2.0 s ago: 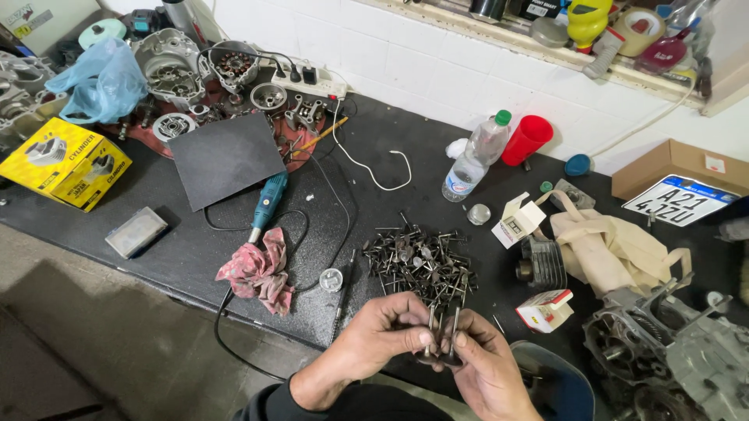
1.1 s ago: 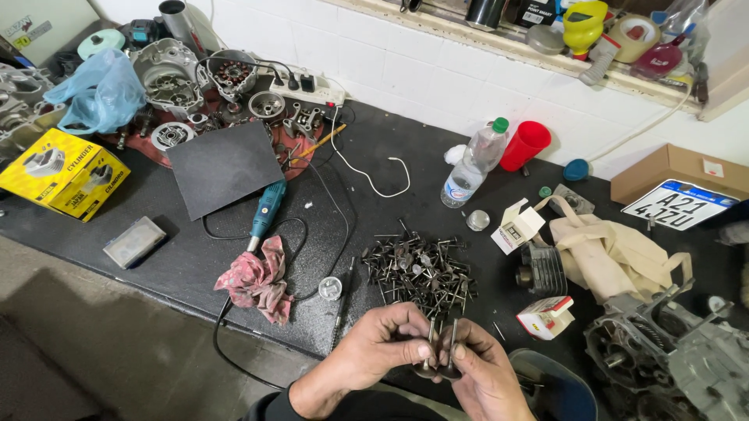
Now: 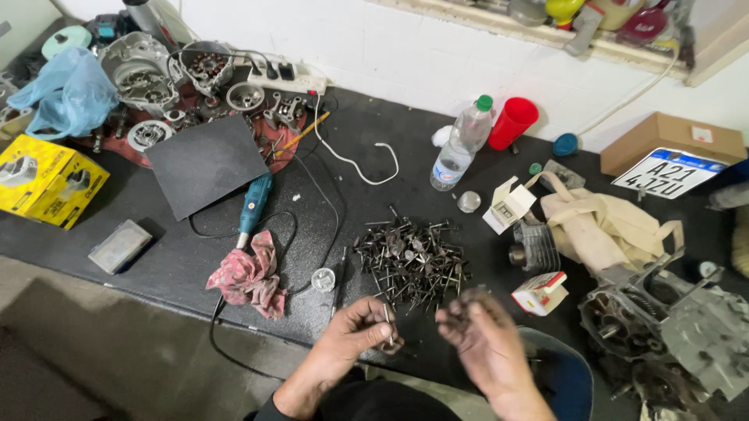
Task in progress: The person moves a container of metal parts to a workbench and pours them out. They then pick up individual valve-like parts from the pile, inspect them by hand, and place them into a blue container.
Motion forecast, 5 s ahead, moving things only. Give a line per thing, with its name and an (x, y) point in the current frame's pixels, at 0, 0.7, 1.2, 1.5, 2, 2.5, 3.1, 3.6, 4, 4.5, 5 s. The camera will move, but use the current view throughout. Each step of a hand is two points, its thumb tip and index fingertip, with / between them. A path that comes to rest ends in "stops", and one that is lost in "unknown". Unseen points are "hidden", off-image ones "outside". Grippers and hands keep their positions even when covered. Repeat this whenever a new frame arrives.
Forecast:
metal engine valve: (389, 326) (390, 339) stops
metal engine valve: (468, 302) (505, 390) hidden hidden hidden hidden hidden hidden hidden hidden hidden
metal engine valve: hidden hidden hidden hidden (424, 367) (497, 363) hidden hidden hidden hidden hidden
left hand: (386, 326)/(385, 322) (375, 373)/(373, 370) (394, 348)/(396, 340) (398, 350)/(400, 333) (383, 385)/(382, 389) (373, 375)/(375, 383) (368, 383)/(367, 393) (373, 366)/(379, 364) (359, 354)/(370, 350) (360, 357)/(358, 368) (345, 362)/(353, 354)
right hand: (476, 307)/(463, 301) (519, 370)/(510, 371) (496, 384)/(492, 379) (470, 390)/(469, 383) (412, 383)/(428, 343) (486, 368)/(484, 360) (418, 356)/(418, 348) (490, 367)/(500, 349) (403, 321)/(403, 316) (405, 350)/(403, 341) (440, 369)/(439, 360)

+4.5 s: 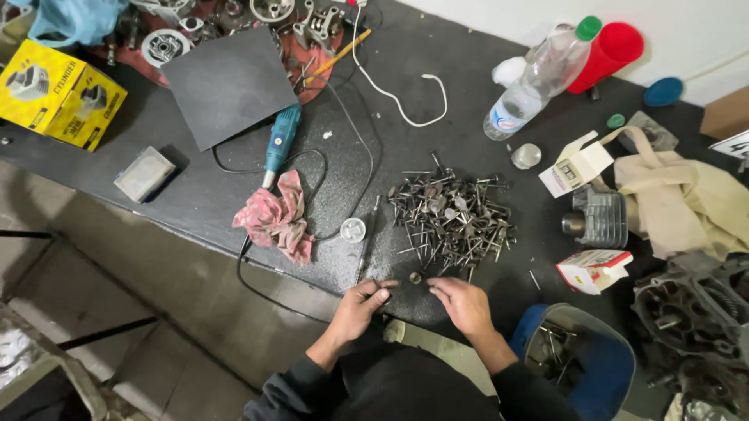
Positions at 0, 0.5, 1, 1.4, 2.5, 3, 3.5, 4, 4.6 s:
metal engine valve: (415, 278) (415, 278) (415, 278) (415, 278) (416, 283) (417, 282) (427, 281) (438, 275) (437, 272)
metal engine valve: hidden hidden (442, 289) (445, 292) (451, 305) (452, 305) (463, 321) (467, 318) (466, 312)
dark metal engine valve: hidden hidden hidden hidden (394, 288) (393, 282) (401, 282) (406, 280) (405, 277)
left hand: (385, 292)/(382, 302) (369, 294)/(377, 287) (359, 291)/(370, 288) (385, 286)/(394, 288) (417, 287)/(421, 284) (421, 288)/(423, 285) (427, 289)/(432, 286) (437, 286)/(443, 288) (433, 280)/(437, 286)
right hand: (432, 291)/(431, 282) (465, 314)/(466, 305) (443, 308)/(446, 294) (443, 293)/(447, 287) (454, 314)/(453, 302) (453, 312)/(458, 302) (453, 322)/(462, 312) (461, 317)/(470, 307) (459, 308)/(469, 299)

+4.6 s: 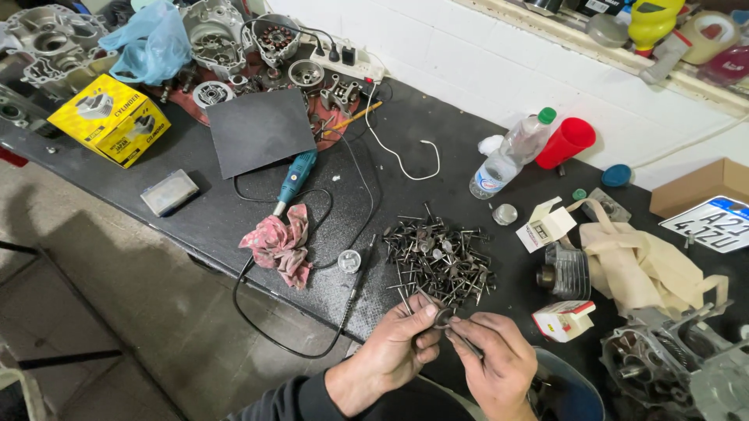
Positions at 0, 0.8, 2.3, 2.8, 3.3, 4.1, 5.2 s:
metal engine valve: (432, 304) (407, 304) (379, 334) (359, 332) (360, 331) (360, 327) (386, 329)
metal engine valve: (459, 333) (499, 321) hidden hidden hidden hidden hidden
metal engine valve: hidden hidden hidden (496, 291) (497, 287) (523, 350) (535, 351)
dark metal engine valve: (405, 301) (381, 303) hidden hidden hidden hidden hidden
left hand: (430, 305)/(433, 311) (411, 313)/(413, 311) (378, 329)/(380, 331) (355, 330)/(358, 332) (354, 330)/(356, 331) (353, 326)/(353, 328) (387, 329)/(390, 331)
right hand: (452, 331)/(462, 320) (509, 320)/(499, 314) (511, 383)/(516, 368) (494, 299)/(497, 286) (492, 289)/(497, 281) (540, 347)/(531, 341) (536, 368)/(541, 363)

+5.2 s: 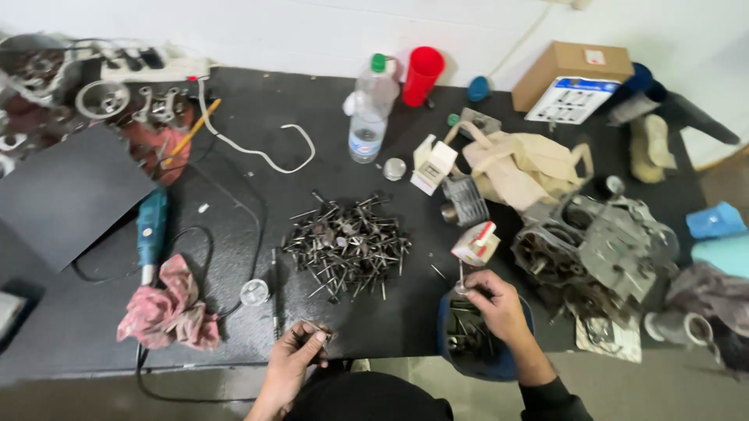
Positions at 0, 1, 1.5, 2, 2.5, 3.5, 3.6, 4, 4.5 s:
metal engine valve: (322, 334) (384, 337) (387, 335) (383, 317) (364, 302) (362, 310) (363, 310) (365, 312) (369, 325)
metal engine valve: (461, 280) (417, 324) (417, 325) (411, 307) (411, 288) (401, 320) (401, 321) (406, 323) (410, 321)
dark metal engine valve: hidden hidden hidden hidden (333, 314) (330, 318) (330, 318) (331, 323) (334, 339)
left hand: (322, 335)/(326, 334) (382, 337)/(384, 332) (388, 341)/(389, 330) (384, 329)/(388, 321) (371, 312)/(375, 312) (364, 311)/(365, 310) (365, 311)/(364, 311) (367, 314)/(365, 312) (380, 331)/(376, 322)
right hand: (468, 294)/(470, 288) (419, 322)/(425, 319) (416, 326)/(422, 320) (413, 326)/(419, 317) (416, 310)/(421, 300) (394, 324)/(399, 314) (394, 324)/(398, 318) (395, 326)/(401, 321) (403, 328)/(408, 319)

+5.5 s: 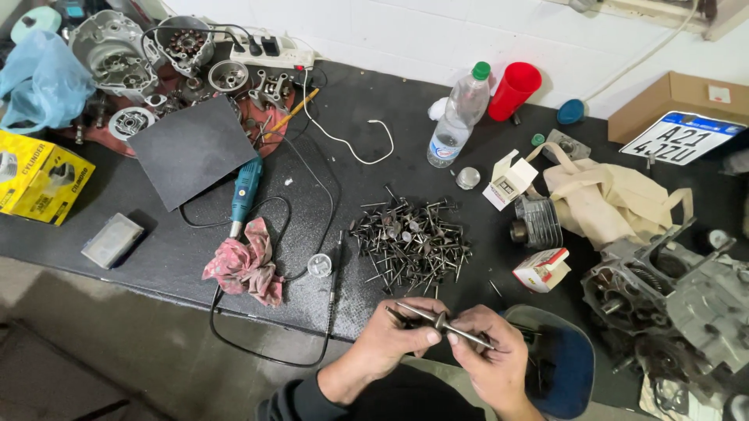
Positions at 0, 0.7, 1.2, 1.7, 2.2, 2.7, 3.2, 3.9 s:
metal engine valve: (423, 313) (425, 332) (429, 331) (434, 328) (434, 328) (434, 331) (431, 338) (430, 323)
metal engine valve: (462, 333) (447, 369) (447, 373) (461, 370) (472, 364) (475, 351) (469, 337) (470, 337)
dark metal engine valve: (398, 317) (405, 327) (410, 327) (411, 328) (410, 329) hidden hidden hidden
left hand: (444, 341)/(447, 327) (417, 351)/(446, 340) (416, 356)/(447, 348) (429, 353)/(453, 340) (441, 357)/(448, 340) (449, 361)/(449, 332) (446, 359)/(440, 324) (441, 350)/(437, 322)
right hand: (452, 335)/(458, 327) (436, 363)/(448, 331) (434, 361)/(451, 335) (440, 356)/(458, 336) (443, 356)/(460, 333) (441, 355)/(460, 328) (459, 361)/(469, 310) (472, 346)/(468, 330)

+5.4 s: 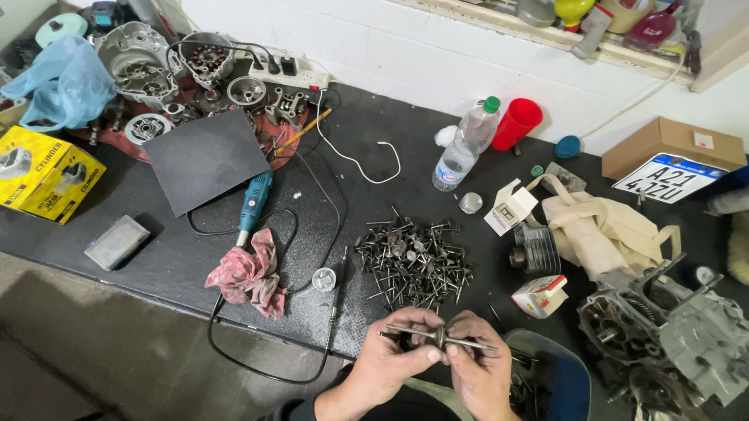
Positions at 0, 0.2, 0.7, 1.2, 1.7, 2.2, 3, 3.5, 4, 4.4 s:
metal engine valve: (418, 333) (420, 330) (429, 311) (432, 320) (437, 330) (438, 331) (436, 339) (436, 357) (438, 338) (438, 340)
metal engine valve: (463, 343) (466, 339) (477, 343) (468, 319) (452, 330) (451, 329) (452, 335) (457, 346) (468, 341) (463, 341)
left hand: (439, 353)/(441, 327) (440, 351)/(441, 325) (432, 336)/(438, 320) (430, 335)/(433, 330) (436, 339)/(434, 344) (438, 340)/(437, 347) (435, 346)/(431, 349) (439, 359)/(437, 347) (436, 350)/(434, 355) (437, 349)/(437, 356)
right hand: (449, 348)/(452, 336) (456, 347)/(457, 333) (468, 348)/(472, 337) (476, 324)/(466, 308) (462, 324)/(453, 314) (458, 323)/(452, 316) (459, 336)/(452, 327) (458, 355)/(455, 347) (475, 335)/(463, 325) (469, 330)/(461, 325)

